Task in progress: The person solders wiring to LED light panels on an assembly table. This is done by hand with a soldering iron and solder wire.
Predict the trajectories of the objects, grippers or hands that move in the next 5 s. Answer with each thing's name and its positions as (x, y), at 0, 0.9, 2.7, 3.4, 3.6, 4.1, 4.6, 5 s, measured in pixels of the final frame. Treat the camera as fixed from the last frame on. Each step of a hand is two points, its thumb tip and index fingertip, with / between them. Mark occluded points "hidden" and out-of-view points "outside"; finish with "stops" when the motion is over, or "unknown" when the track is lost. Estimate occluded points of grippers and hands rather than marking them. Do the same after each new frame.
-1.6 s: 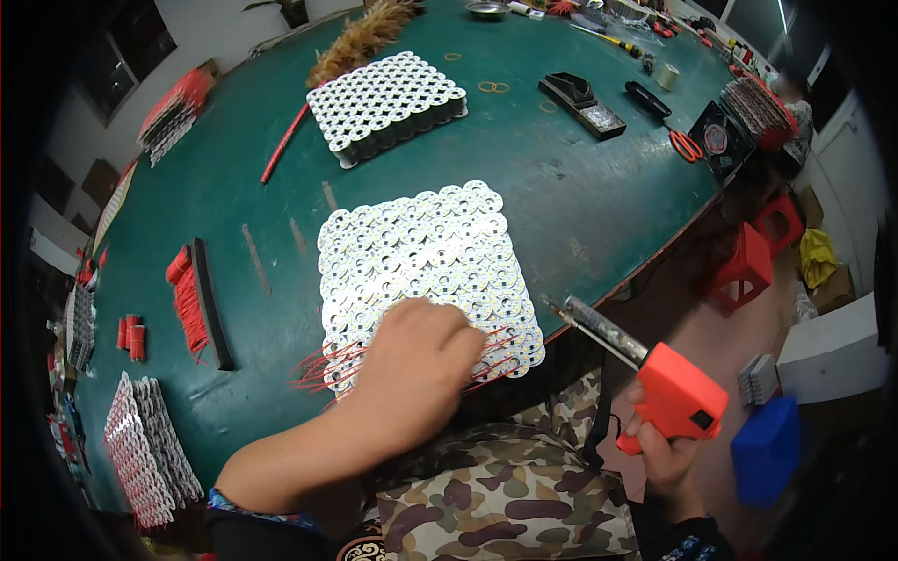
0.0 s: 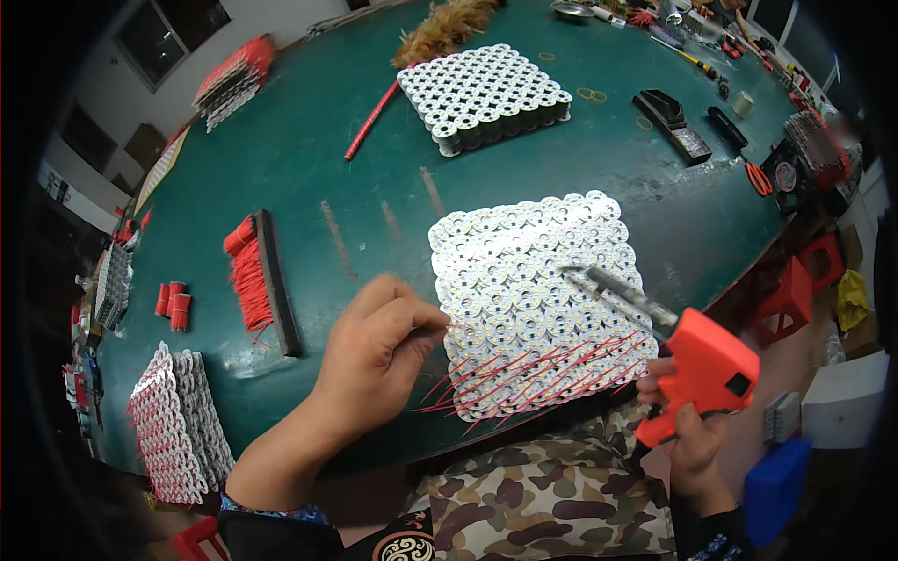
orange soldering gun: (695, 353) (593, 398) (589, 394) (617, 394) (616, 396) (650, 382) stops
short red wire: (457, 327) (449, 331) (457, 331) (456, 332) (453, 333) (438, 341) stops
left hand: (439, 348)/(452, 337) (443, 350)/(449, 340) (443, 346)/(450, 338) (443, 347)/(453, 339) (440, 347)/(449, 339) (301, 342)/(300, 320) (255, 319)/(254, 307) (251, 322)/(254, 304)
right hand: (682, 409)/(673, 352) (583, 453)/(595, 400) (582, 445)/(595, 397) (599, 447)/(607, 401) (605, 443)/(608, 411) (635, 429)/(633, 399) (640, 427)/(636, 394) (640, 428)/(639, 394)

